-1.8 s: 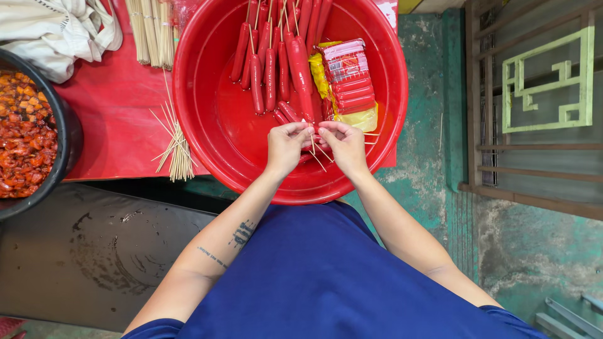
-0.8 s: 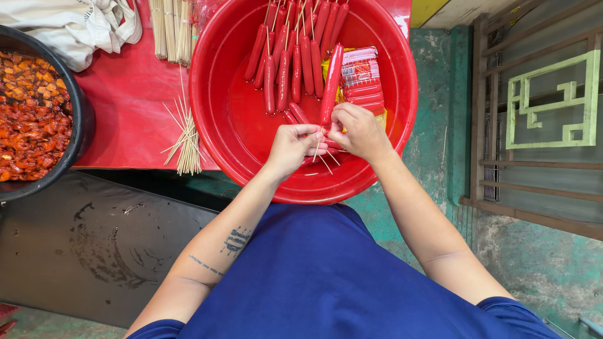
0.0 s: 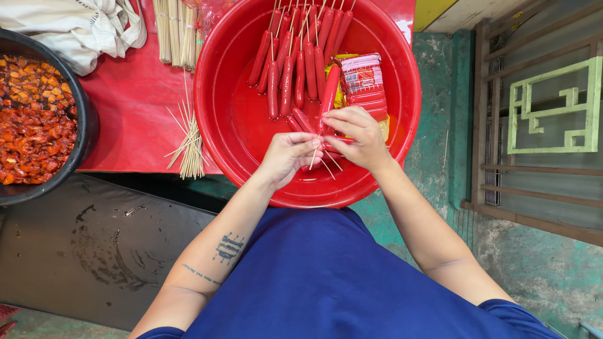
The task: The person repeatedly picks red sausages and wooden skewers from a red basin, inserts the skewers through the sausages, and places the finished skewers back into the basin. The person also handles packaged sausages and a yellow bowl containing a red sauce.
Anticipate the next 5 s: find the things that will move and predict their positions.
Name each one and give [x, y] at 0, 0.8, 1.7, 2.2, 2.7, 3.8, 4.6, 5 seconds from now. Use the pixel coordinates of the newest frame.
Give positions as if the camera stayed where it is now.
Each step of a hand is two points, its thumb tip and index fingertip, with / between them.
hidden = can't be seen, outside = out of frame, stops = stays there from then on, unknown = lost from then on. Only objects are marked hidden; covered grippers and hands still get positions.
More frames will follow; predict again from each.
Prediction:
skewered red sausage: [329, 97] [333, 118] [258, 85] hidden hidden hidden hidden hidden
skewered red sausage: [303, 121] [303, 121] [303, 121] [303, 121] [303, 121] [317, 128] [317, 119] [340, 86]
clear plastic sausage casing: hidden [372, 71] [337, 82] [275, 10] outside hidden hidden hidden
left hand: [315, 140]/[321, 138] [305, 156]/[305, 153] [252, 47]/[250, 50] [260, 64]/[264, 54] [274, 123]/[271, 112] [335, 167]/[333, 171] [330, 153]/[332, 151] [333, 141]/[337, 135]
right hand: [329, 135]/[328, 122] [396, 51]/[394, 54] [349, 85]/[345, 76] outside outside [344, 151]/[346, 148] [333, 162]/[331, 160] [342, 138]/[337, 136]

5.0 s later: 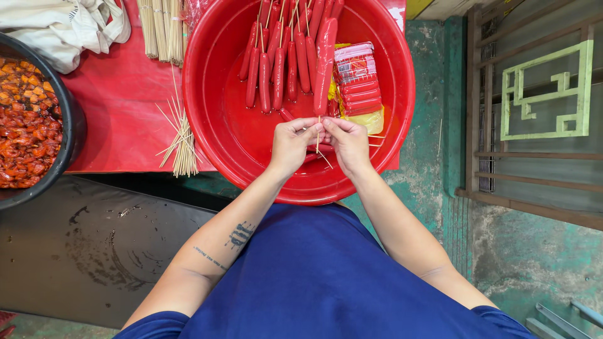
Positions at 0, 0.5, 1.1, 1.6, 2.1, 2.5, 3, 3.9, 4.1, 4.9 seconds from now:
skewered red sausage: [324, 68] [338, 59] [352, 86] [333, 113] [284, 85] hidden hidden hidden hidden hidden
skewered red sausage: [287, 116] [287, 116] [287, 116] [287, 116] [287, 116] [287, 116] [287, 116] [287, 116] [287, 116] [302, 130]
clear plastic sausage casing: hidden hidden [371, 88] [430, 39] [357, 59] [329, 50] outside outside hidden hidden
left hand: [319, 125]/[324, 119] [323, 124]/[328, 119] [320, 142]/[328, 139] [293, 147]/[300, 146] [253, 65]/[254, 65] [282, 44]/[281, 43] [273, 79]/[277, 56] [266, 128]/[264, 106] [277, 134]/[276, 114] [325, 156]/[328, 157]
right hand: [328, 122]/[323, 120] [331, 116]/[331, 114] [385, 88]/[383, 85] [465, 25]/[466, 33] [382, 41]/[390, 41] [346, 29]/[348, 22] outside outside [257, 1]/outside [334, 145]/[332, 143]

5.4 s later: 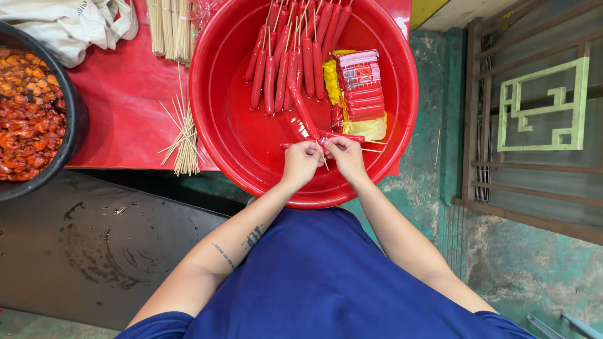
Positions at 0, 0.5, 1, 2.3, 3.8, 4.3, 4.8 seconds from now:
skewered red sausage: [303, 110] [312, 84] [313, 85] [326, 77] [301, 87] hidden hidden
clear plastic sausage casing: hidden hidden hidden hidden [360, 74] [341, 46] outside
left hand: [320, 150]/[323, 153] [323, 140]/[327, 138] [321, 147]/[325, 148] [325, 140]/[329, 142] [292, 55]/[292, 52] [304, 57]/[315, 37] [279, 135]/[273, 114]
right hand: [327, 141]/[323, 143] [328, 130]/[325, 127] [328, 141]/[332, 132] [332, 124]/[332, 122] [379, 74]/[377, 68] [352, 37]/[350, 31] outside

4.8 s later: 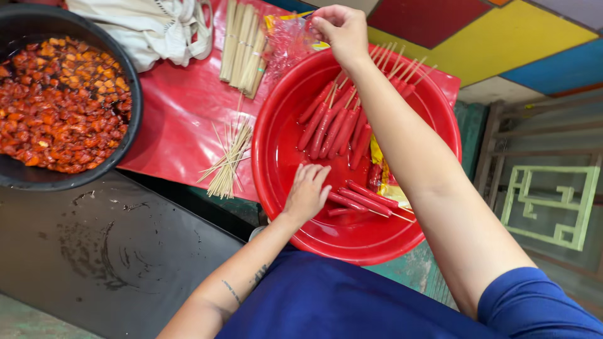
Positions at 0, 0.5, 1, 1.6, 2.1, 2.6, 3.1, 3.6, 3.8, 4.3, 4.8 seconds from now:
skewered red sausage: [347, 202] [347, 202] [347, 202] [347, 202] [346, 206] [342, 198] [370, 159] [390, 157] [401, 169] [410, 202] [386, 205]
clear plastic sausage casing: [300, 33] [285, 37] [284, 43] hidden hidden hidden hidden hidden hidden hidden hidden
clear plastic sausage casing: hidden hidden hidden hidden hidden hidden hidden hidden hidden [452, 203] [466, 195]
left hand: [329, 187]/[328, 167] [323, 182]/[321, 160] [329, 186]/[328, 162] [351, 210]/[350, 212] [367, 220]/[369, 219] [362, 222]/[362, 219] [368, 214]/[368, 210] [380, 219]/[382, 212] [381, 223]/[384, 215] [376, 244]/[381, 242] [348, 229]/[353, 226]
right hand: [316, 20]/[314, 18] [300, 38]/[305, 36] [314, 54]/[316, 38] [383, 189]/[383, 186] [390, 231]/[389, 225] [379, 230]/[376, 226] [380, 223]/[377, 218] [391, 216]/[389, 209] [393, 223]/[398, 221] [456, 199]/[456, 199] [516, 183]/[513, 183]

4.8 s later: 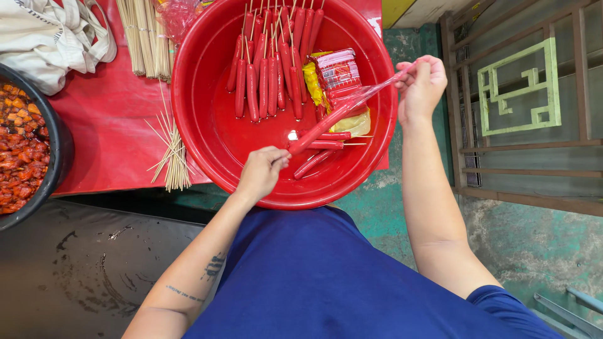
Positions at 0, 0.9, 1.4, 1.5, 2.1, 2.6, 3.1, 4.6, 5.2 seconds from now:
skewered red sausage: [320, 129] [294, 92] hidden hidden hidden hidden hidden hidden hidden
skewered red sausage: [325, 145] [325, 145] [325, 145] [325, 145] [325, 145] [325, 145] [325, 145] [331, 99] [361, 91]
clear plastic sausage casing: [379, 87] [360, 89] [295, 33] outside outside outside hidden hidden hidden
left hand: [282, 159]/[287, 155] [290, 58]/[288, 59] [282, 92]/[287, 76] [280, 113]/[279, 98] [257, 143]/[255, 131] [259, 144]/[257, 127] [289, 150]/[289, 146] [331, 144]/[334, 141] [344, 136]/[347, 133]
right hand: [422, 58]/[419, 60] [387, 72]/[384, 71] [327, 5]/[325, 5] outside outside outside [334, 100]/[333, 97] [335, 149]/[334, 144] [348, 134]/[350, 128]

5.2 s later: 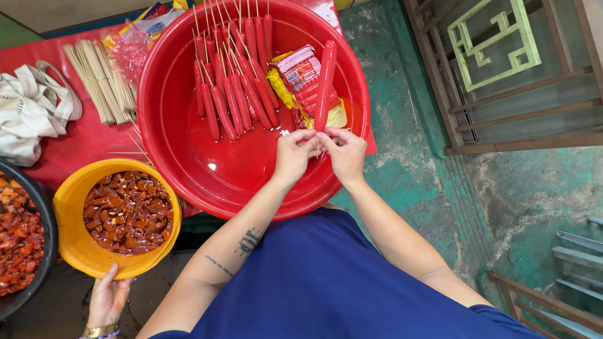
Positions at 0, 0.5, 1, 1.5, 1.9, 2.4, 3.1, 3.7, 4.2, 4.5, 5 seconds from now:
skewered red sausage: [325, 86] [325, 85] [324, 82] [332, 94] [346, 128] [322, 145] [258, 123] hidden hidden hidden hidden
clear plastic sausage casing: hidden hidden hidden hidden [370, 97] [371, 100] [341, 120] [272, 102] [110, 34] [116, 54] [127, 63]
left hand: [318, 137]/[321, 133] [323, 138]/[325, 130] [325, 136]/[325, 127] [321, 145]/[324, 136] [320, 171]/[323, 163] [289, 175]/[292, 168] [226, 110]/[228, 108] [238, 92]/[241, 84] [221, 171]/[214, 159] [216, 172]/[209, 162] [219, 171]/[215, 162]
right hand: [321, 135]/[322, 128] [328, 127]/[329, 125] [331, 125]/[332, 120] [339, 121]/[341, 116] [384, 87]/[381, 87] [406, 75]/[403, 74] [359, 95]/[358, 97] [288, 79]/[285, 79] outside/[124, 5] [133, 46]/[130, 43] [141, 44]/[131, 33]

